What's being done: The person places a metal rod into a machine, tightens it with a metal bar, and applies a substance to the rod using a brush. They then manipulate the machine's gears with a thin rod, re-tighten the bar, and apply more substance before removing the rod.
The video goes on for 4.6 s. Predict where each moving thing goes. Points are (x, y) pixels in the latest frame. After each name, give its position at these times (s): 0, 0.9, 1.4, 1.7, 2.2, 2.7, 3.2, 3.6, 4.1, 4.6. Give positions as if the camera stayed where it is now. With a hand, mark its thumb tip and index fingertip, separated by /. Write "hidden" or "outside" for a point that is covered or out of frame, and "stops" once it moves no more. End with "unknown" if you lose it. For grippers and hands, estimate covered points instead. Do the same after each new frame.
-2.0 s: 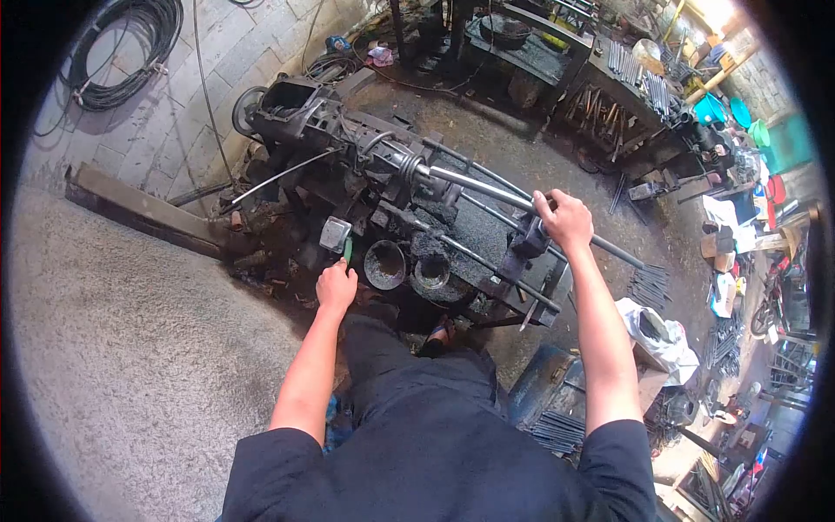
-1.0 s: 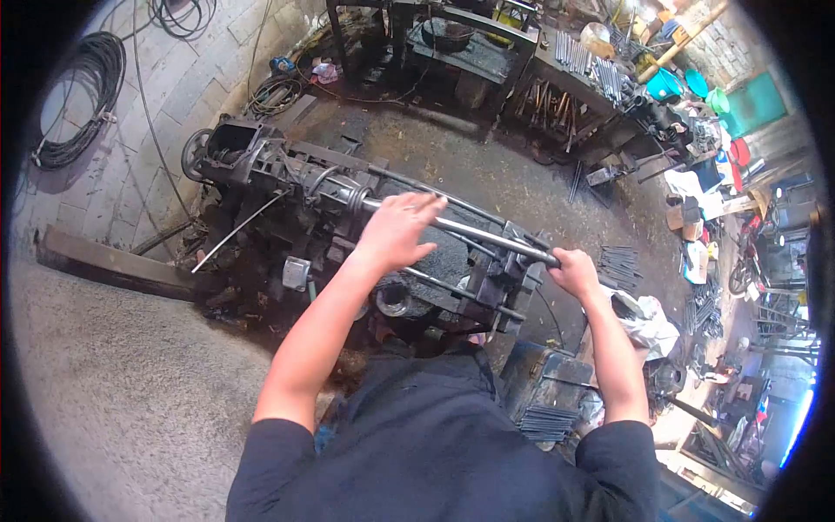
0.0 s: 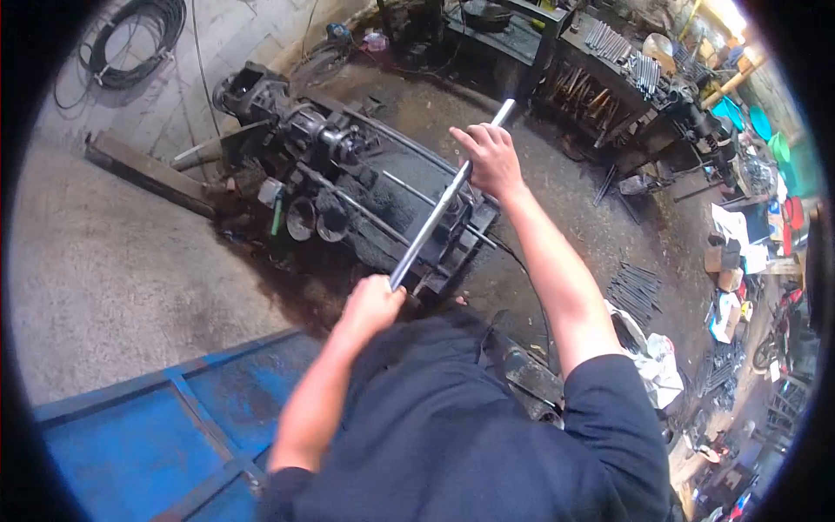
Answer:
long steel handle bar: (447, 197) (452, 206) (463, 217) (473, 175) (466, 216) (452, 203) stops
dark metal rod workpiece: (440, 209) (460, 231) (438, 209) (465, 245) (535, 304) (554, 222) (583, 204) (530, 257) (495, 268) (473, 265)
left hand: (402, 291)/(391, 295) (482, 211)/(478, 173) (495, 240)/(494, 210) (486, 156)/(469, 161) (500, 222)/(507, 214) (536, 294)/(540, 288) (432, 180)/(455, 175) (426, 210)/(428, 207) (431, 204)/(436, 211) (432, 203)/(434, 203)
right hand: (467, 157)/(458, 134) (485, 250)/(484, 237) (484, 246)/(484, 232) (486, 266)/(490, 266) (530, 366)/(524, 364) (508, 316)/(513, 304) (523, 223)/(543, 191) (518, 242)/(525, 240) (482, 235)/(488, 234) (455, 237)/(457, 233)

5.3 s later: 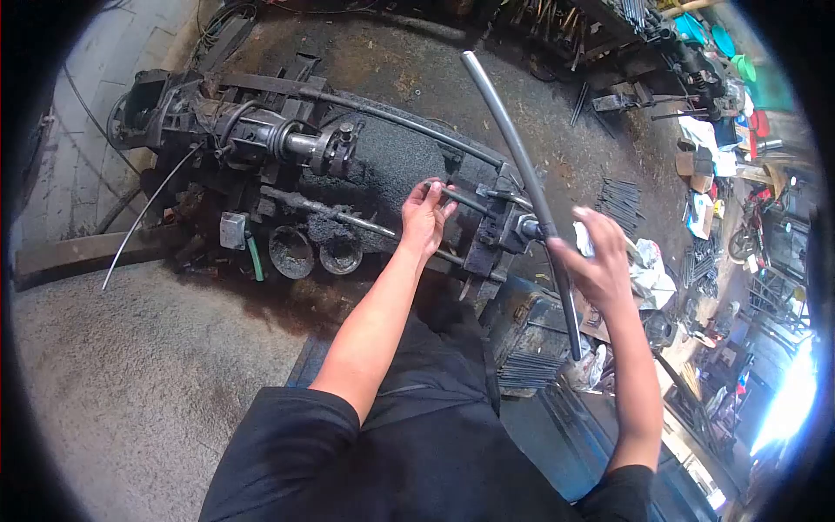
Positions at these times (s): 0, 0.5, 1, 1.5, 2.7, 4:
long steel handle bar: (544, 219) (541, 211) (544, 217) (547, 224) (510, 238) (507, 210)
left hand: (436, 185)/(437, 181) (426, 184)/(430, 182) (426, 184)/(430, 180) (425, 184)/(427, 183) (424, 180)/(427, 176) (395, 213)/(377, 196)
right hand: (569, 253)/(559, 231) (540, 220)/(518, 193) (548, 229)/(534, 209) (547, 237)/(532, 207) (496, 344)/(488, 303) (607, 221)/(608, 232)

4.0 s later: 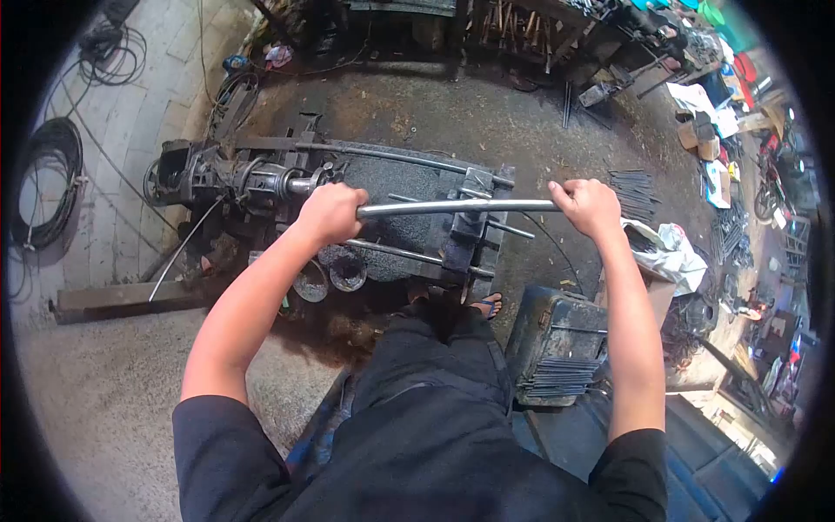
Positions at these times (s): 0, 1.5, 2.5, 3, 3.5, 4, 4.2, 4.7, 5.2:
small oily brush: hidden hidden (447, 322) (418, 317) (402, 269) (419, 264) (416, 253) (415, 235) (416, 231)
left hand: (364, 221)/(350, 211) (392, 229)/(388, 215) (378, 211)/(392, 205) (397, 191)/(403, 184) (400, 197)/(406, 192) (402, 199)/(410, 194) stops
right hand: (552, 187)/(567, 200) (503, 285)/(507, 282) (436, 344)/(434, 339) (410, 347)/(409, 344) (401, 299)/(395, 298) (412, 286)/(410, 285) (412, 275)/(412, 274) (413, 254)/(414, 255) (412, 251)/(415, 250)

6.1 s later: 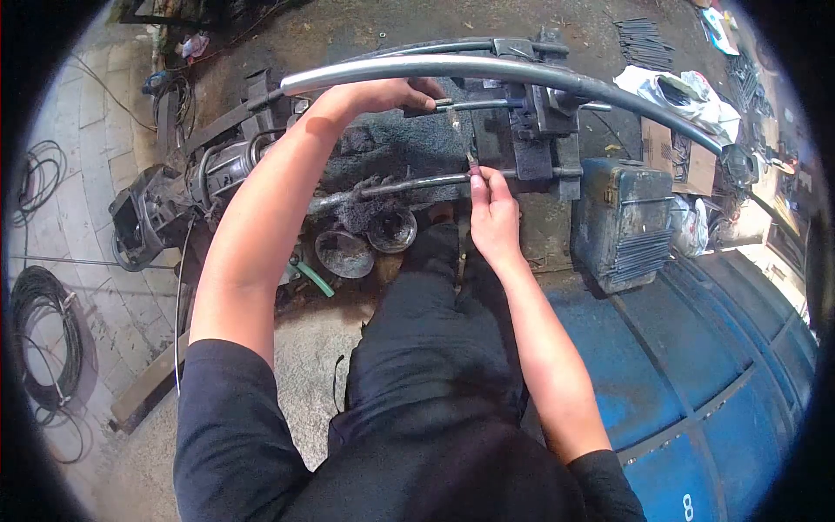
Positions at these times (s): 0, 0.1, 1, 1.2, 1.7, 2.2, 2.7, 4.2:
small oily brush: (466, 146) (467, 146) (464, 144) (461, 170) (437, 141) (430, 150) (447, 133) (443, 137)
left hand: (435, 110)/(442, 97) (435, 109)/(442, 97) (433, 108)/(439, 98) (432, 108)/(440, 98) (380, 173)/(370, 157) (465, 214)/(466, 204) (516, 194)/(513, 175) (406, 164)/(402, 150)
right hand: (476, 177)/(476, 173) (477, 175)/(477, 169) (469, 173)/(467, 172) (466, 188)/(463, 187) (454, 174)/(451, 156) (448, 179)/(446, 161) (465, 168)/(460, 150) (465, 165)/(463, 153)

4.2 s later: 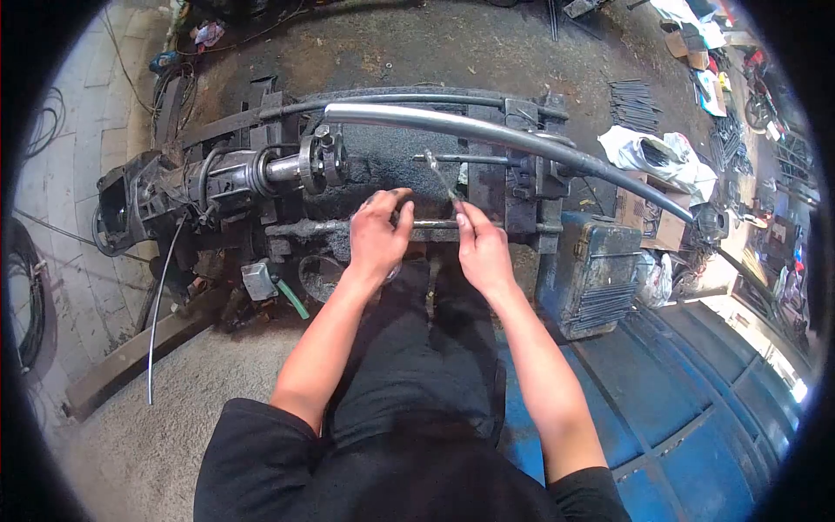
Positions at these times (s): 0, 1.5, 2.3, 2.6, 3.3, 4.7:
small oily brush: (446, 185) (456, 187) (460, 193) (458, 200) (451, 193) hidden
right hand: (463, 215)/(462, 203) (468, 218)/(466, 209) (472, 225)/(469, 212) (470, 231)/(469, 219) (471, 215)/(472, 198) (503, 270)/(524, 239)

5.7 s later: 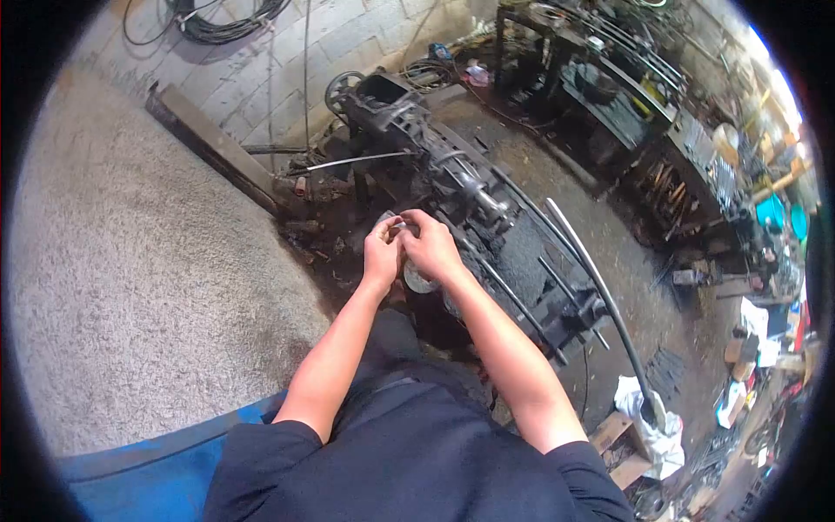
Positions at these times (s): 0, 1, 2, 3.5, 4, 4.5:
thin silver rod: (357, 159) (356, 128) (364, 121) (400, 130) (382, 177) (378, 186)
metal pulley wheel: (344, 94) (325, 56) (340, 65) (345, 85) stops
left hand: (404, 231)/(402, 213) (335, 67)/(336, 58) (350, 73)/(348, 60) (352, 77)/(354, 70) (333, 105)/(333, 97) (378, 158)/(389, 150)
right hand: (407, 232)/(407, 217) (349, 106)/(367, 108) (354, 102)/(371, 102) (390, 122)/(397, 129) (375, 157)/(380, 165) (376, 163)/(378, 169)

